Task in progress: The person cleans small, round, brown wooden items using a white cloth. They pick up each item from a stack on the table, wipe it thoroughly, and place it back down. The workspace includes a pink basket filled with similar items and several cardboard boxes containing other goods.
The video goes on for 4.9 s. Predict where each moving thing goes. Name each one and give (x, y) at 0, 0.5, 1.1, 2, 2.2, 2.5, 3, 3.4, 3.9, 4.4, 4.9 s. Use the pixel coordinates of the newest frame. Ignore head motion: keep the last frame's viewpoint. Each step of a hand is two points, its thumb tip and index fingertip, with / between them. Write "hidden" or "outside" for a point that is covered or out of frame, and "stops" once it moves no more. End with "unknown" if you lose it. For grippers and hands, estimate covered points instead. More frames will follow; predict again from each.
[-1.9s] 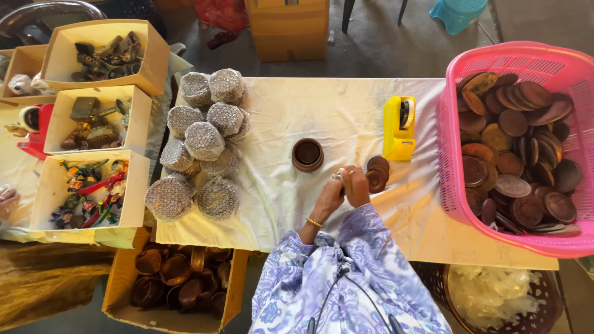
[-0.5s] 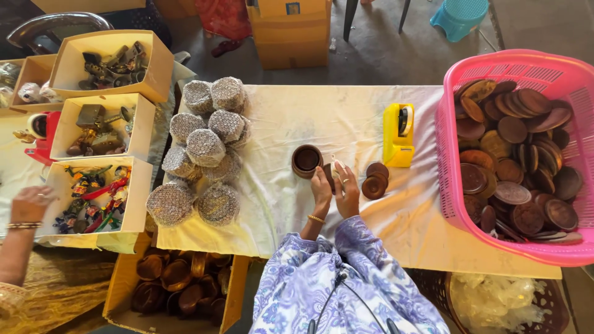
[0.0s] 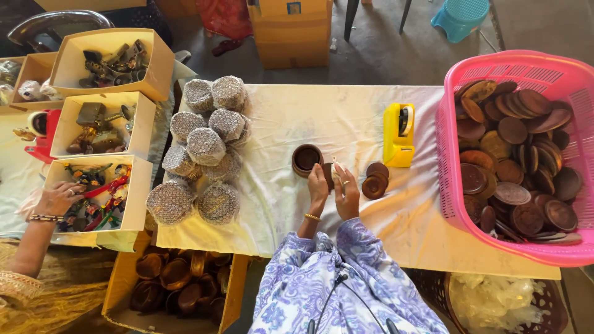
round brown wooden coaster: (328, 175) (320, 171) (325, 170) (336, 189) (331, 179) (340, 190) (333, 178) (343, 194) (333, 169) (334, 184) (342, 191)
small white cloth: (336, 172) (327, 176) (334, 171) (340, 180) (338, 174) (345, 180) (342, 178) (342, 183) (343, 172) (340, 176) (348, 182)
left hand: (317, 163)/(325, 170) (306, 162)/(317, 167) (314, 162)/(325, 172) (333, 172)/(338, 185) (322, 166)/(331, 175) (334, 174)/(340, 186) (323, 172)/(327, 168) (338, 181)/(341, 194) (326, 166)/(335, 176) (328, 174)/(331, 187) (335, 179)/(339, 192)
right hand: (337, 179)/(337, 165) (327, 183)/(330, 169) (332, 179)/(337, 163) (345, 180)/(336, 171) (340, 177)/(339, 165) (348, 180)/(340, 172) (339, 183)/(345, 167) (351, 181)/(341, 178) (342, 181)/(345, 164) (348, 175)/(341, 169) (363, 169)/(343, 175)

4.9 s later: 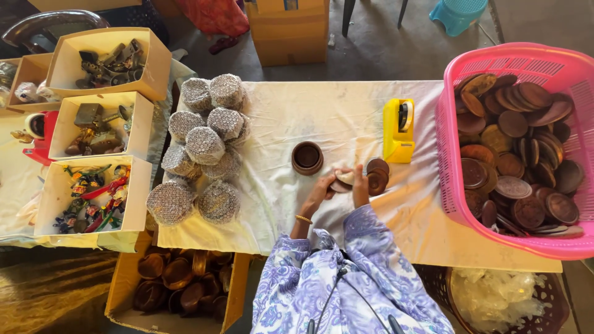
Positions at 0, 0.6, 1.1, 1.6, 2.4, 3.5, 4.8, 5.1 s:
round brown wooden coaster: (340, 186) (333, 176) (339, 184) (342, 198) (344, 190) (335, 170) (334, 183) (322, 177)
small white cloth: (345, 177) (341, 172) (340, 173) (337, 187) (338, 179) (345, 168) (339, 171) (335, 176)
left hand: (332, 174)/(337, 187) (332, 172)/(335, 187) (334, 175)/(343, 185) (337, 188)/(345, 197) (337, 179)/(340, 186) (330, 168)/(336, 173) (328, 172)/(337, 179) (319, 172)/(327, 164)
right hand: (360, 164)/(340, 170) (345, 174)/(345, 162) (350, 168)/(341, 167) (346, 180)/(338, 185) (351, 171)/(342, 171) (342, 177)/(349, 162) (343, 177)/(346, 164) (342, 181)/(337, 169)

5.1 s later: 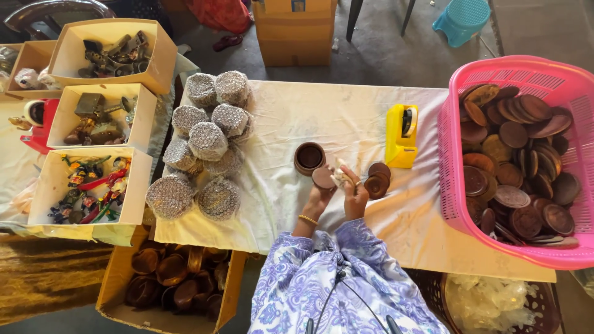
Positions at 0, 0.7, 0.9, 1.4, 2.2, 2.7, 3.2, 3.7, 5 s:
round brown wooden coaster: (323, 177) (327, 180) (328, 181) (328, 182) hidden hidden hidden hidden (348, 184)
small white cloth: (339, 175) (320, 174) (337, 161) (336, 160) (326, 167) (323, 176) (327, 170) (332, 178) (344, 172)
left hand: (321, 172)/(329, 164) (317, 168)/(334, 161) (323, 171)/(335, 164) (324, 171)/(339, 167) (310, 162)/(337, 161) (309, 163)/(337, 160) (316, 163)/(331, 159) (331, 175)/(336, 188) (345, 190)/(347, 176)
right hand: (345, 181)/(341, 169) (319, 189)/(316, 174) (334, 171)/(336, 155) (334, 167)/(336, 153) (324, 180)/(327, 163) (321, 186)/(319, 168) (324, 180)/(324, 167) (330, 175)/(336, 169) (351, 155)/(341, 159)

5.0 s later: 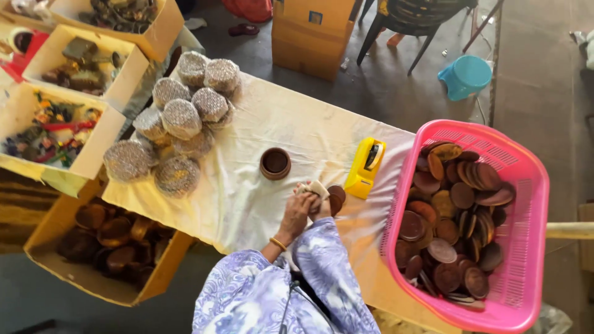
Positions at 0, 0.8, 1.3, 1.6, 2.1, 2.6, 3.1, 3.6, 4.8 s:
round brown wooden coaster: (314, 202) (315, 198) (294, 191) (298, 193) (301, 193) (305, 193) (292, 203) (287, 188) hidden
small white cloth: (316, 189) (312, 184) (307, 184) (304, 185) (303, 186) (307, 202) (291, 190) (288, 186) (271, 194)
left hand: (309, 207)/(315, 195) (311, 200)/(318, 190) (296, 188)/(298, 187) (295, 196)/(296, 196) (291, 196)/(291, 196) (298, 197)/(298, 195) (291, 189)/(294, 182) (288, 182)/(296, 180) (272, 173)/(288, 174)
right hand: (327, 175)/(318, 176) (322, 183)/(309, 178) (310, 183)/(318, 171) (310, 183)/(307, 175) (305, 184)/(309, 184) (320, 191)/(308, 182) (297, 182)/(277, 181) (292, 185)/(297, 175) (279, 200)/(278, 185)

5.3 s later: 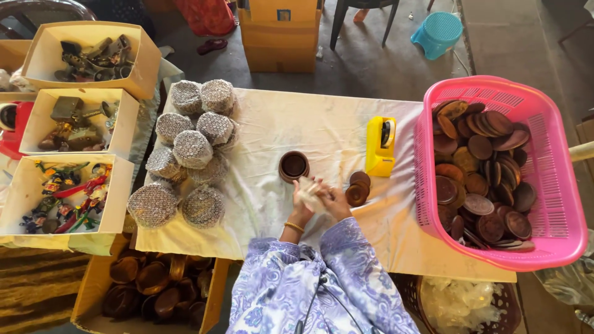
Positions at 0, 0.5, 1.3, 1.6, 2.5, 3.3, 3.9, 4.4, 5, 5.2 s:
round brown wooden coaster: hidden (321, 190) (317, 194) (311, 193) (308, 193) (304, 181) (318, 197) stops
small white cloth: (311, 193) (315, 183) (320, 182) (315, 178) (310, 188) (334, 184) (318, 179) (316, 185) (322, 192) (327, 187)
left hand: (293, 178)/(314, 176) (305, 175)/(326, 171) (310, 179)/(322, 174) (305, 178)/(319, 174) (302, 173)/(320, 171) (285, 168)/(310, 165) (310, 178)/(324, 172) (318, 182)/(330, 176) (305, 173)/(321, 168) (311, 175)/(324, 175)
right hand: (316, 192)/(314, 188) (314, 192)/(313, 183) (317, 189)/(314, 178) (317, 191)/(310, 176) (307, 200)/(308, 186) (332, 184)/(338, 172) (320, 192)/(316, 184) (317, 193)/(314, 185) (318, 195)/(318, 188) (327, 194)/(327, 188)

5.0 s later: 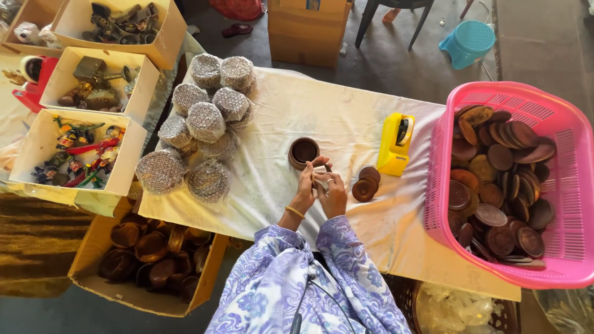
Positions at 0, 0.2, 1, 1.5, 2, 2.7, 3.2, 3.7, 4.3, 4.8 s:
round brown wooden coaster: (318, 183) (318, 181) (322, 181) (324, 180) (318, 182) (324, 187) (321, 190) (327, 185) (347, 176) (332, 188)
small white cloth: (321, 179) (327, 175) (312, 177) (319, 182) (324, 177) (329, 179) (323, 181) (339, 176) (345, 189) (334, 181)
left hand: (307, 160)/(323, 157) (313, 163)/(326, 165) (292, 161)/(330, 166) (310, 165)/(331, 164) (316, 169)/(329, 166) (315, 173)/(334, 173) (309, 166)/(332, 168) (329, 183)/(330, 178) (339, 176)/(339, 169) (332, 185)/(331, 186)
right hand: (316, 182)/(317, 175) (326, 182)/(326, 176) (315, 187)/(310, 180) (319, 189)/(316, 173) (324, 176)/(326, 168) (327, 177)/(328, 171) (320, 185)/(322, 178) (337, 179)/(337, 173) (344, 182)/(343, 176) (339, 177)/(337, 166)

